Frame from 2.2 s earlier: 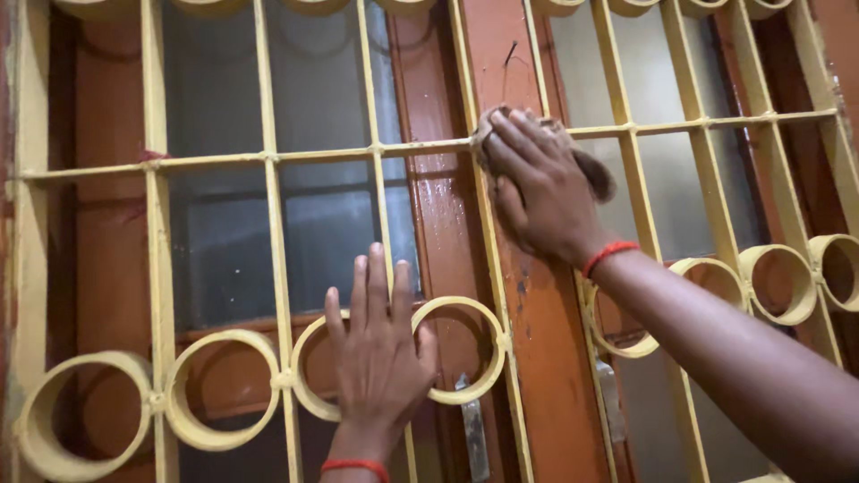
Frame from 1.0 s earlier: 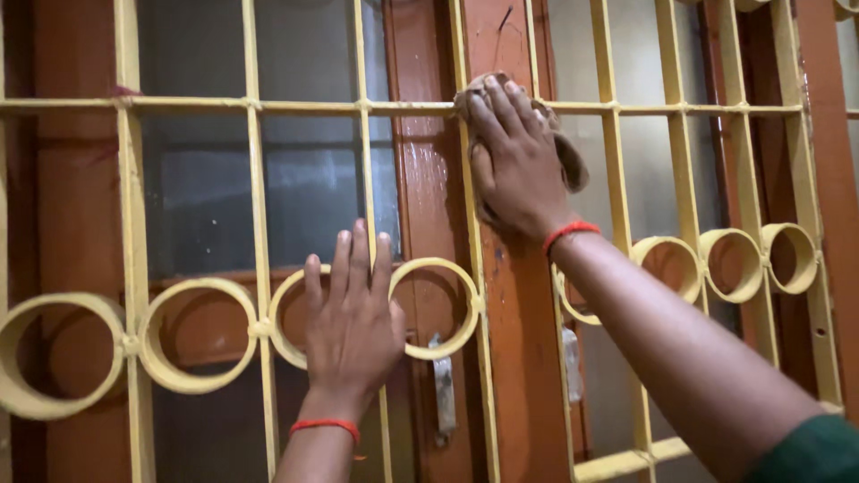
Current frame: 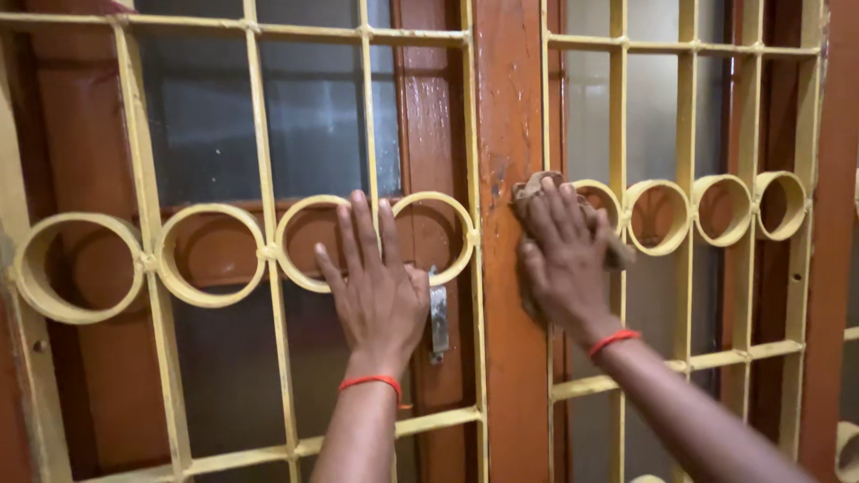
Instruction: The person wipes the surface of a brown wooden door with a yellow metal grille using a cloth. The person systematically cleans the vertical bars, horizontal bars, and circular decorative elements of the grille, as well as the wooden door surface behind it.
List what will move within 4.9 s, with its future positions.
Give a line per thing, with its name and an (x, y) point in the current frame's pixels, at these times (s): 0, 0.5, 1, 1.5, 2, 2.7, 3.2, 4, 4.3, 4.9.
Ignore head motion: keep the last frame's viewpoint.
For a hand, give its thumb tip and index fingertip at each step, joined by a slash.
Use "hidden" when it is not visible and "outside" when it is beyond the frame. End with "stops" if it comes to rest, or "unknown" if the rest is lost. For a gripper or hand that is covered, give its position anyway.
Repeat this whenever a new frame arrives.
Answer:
brown cleaning cloth: (564, 215) (540, 212) (534, 232) (537, 288) (531, 339) (554, 388) (604, 387) (607, 394) (617, 384) (609, 385)
left hand: (411, 267)/(380, 200) (434, 280)/(385, 220) (380, 335)/(403, 270) (380, 368)/(390, 305) (406, 397)/(390, 337) (397, 403)/(392, 339) (395, 395)/(393, 342) (395, 402)/(392, 337) (392, 410)/(392, 341) (394, 412)/(392, 343)
right hand: (532, 243)/(535, 192) (505, 245)/(500, 199) (498, 282)/(474, 243) (506, 337)/(485, 301) (494, 380)/(491, 335) (510, 409)/(527, 362) (568, 396)/(561, 360) (558, 413)/(556, 368) (580, 409)/(577, 365) (588, 398)/(568, 373)

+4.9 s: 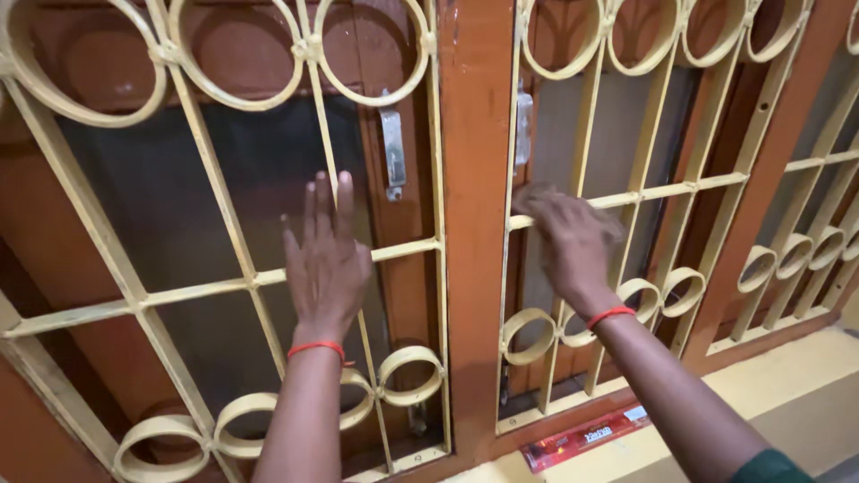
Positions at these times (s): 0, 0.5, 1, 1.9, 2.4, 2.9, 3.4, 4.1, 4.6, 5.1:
brown cleaning cloth: (564, 212) (545, 216) (542, 201) (529, 213) (526, 216) (528, 216) (551, 206) (590, 196) (592, 205) (605, 198)
left hand: (351, 246)/(341, 174) (353, 245)/(339, 173) (348, 240)/(338, 174) (354, 245)/(335, 174) (351, 241)/(339, 171) (351, 243)/(339, 175) (350, 243)/(340, 176) (520, 181)/(511, 119) (507, 191)/(504, 131) (508, 187)/(508, 126)
right hand: (543, 226)/(526, 203) (521, 256)/(514, 215) (543, 227)/(535, 191) (544, 249)/(525, 206) (541, 268)/(528, 211) (552, 255)/(526, 212) (569, 239)/(558, 196) (592, 240)/(590, 189) (609, 245)/(595, 206) (614, 236)/(609, 191)

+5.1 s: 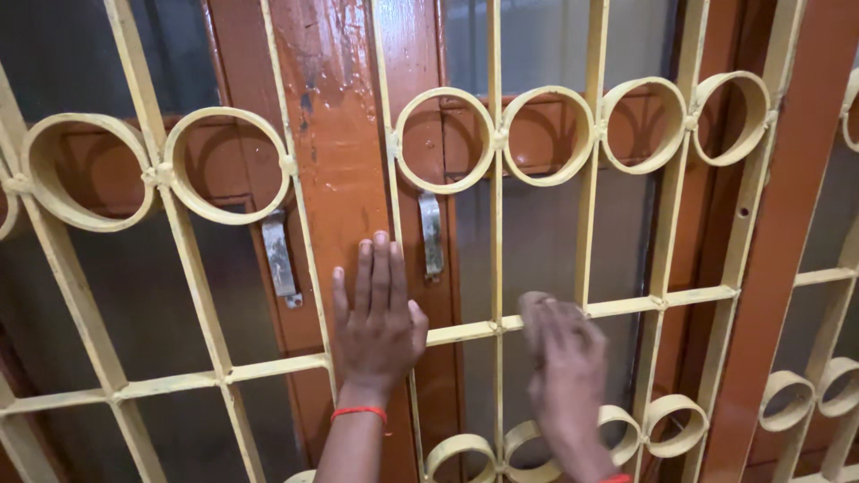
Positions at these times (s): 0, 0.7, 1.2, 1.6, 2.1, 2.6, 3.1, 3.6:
brown cleaning cloth: (540, 313) (536, 308) (484, 271) (482, 265) (481, 292) (486, 318) (522, 288) (571, 281)
right hand: (551, 358)/(541, 306) (560, 333)/(549, 296) (475, 278)/(478, 265) (476, 268)/(479, 256) (478, 295)/(484, 282) (481, 325)/(480, 304) (523, 284)/(523, 268) (570, 293)/(567, 272)

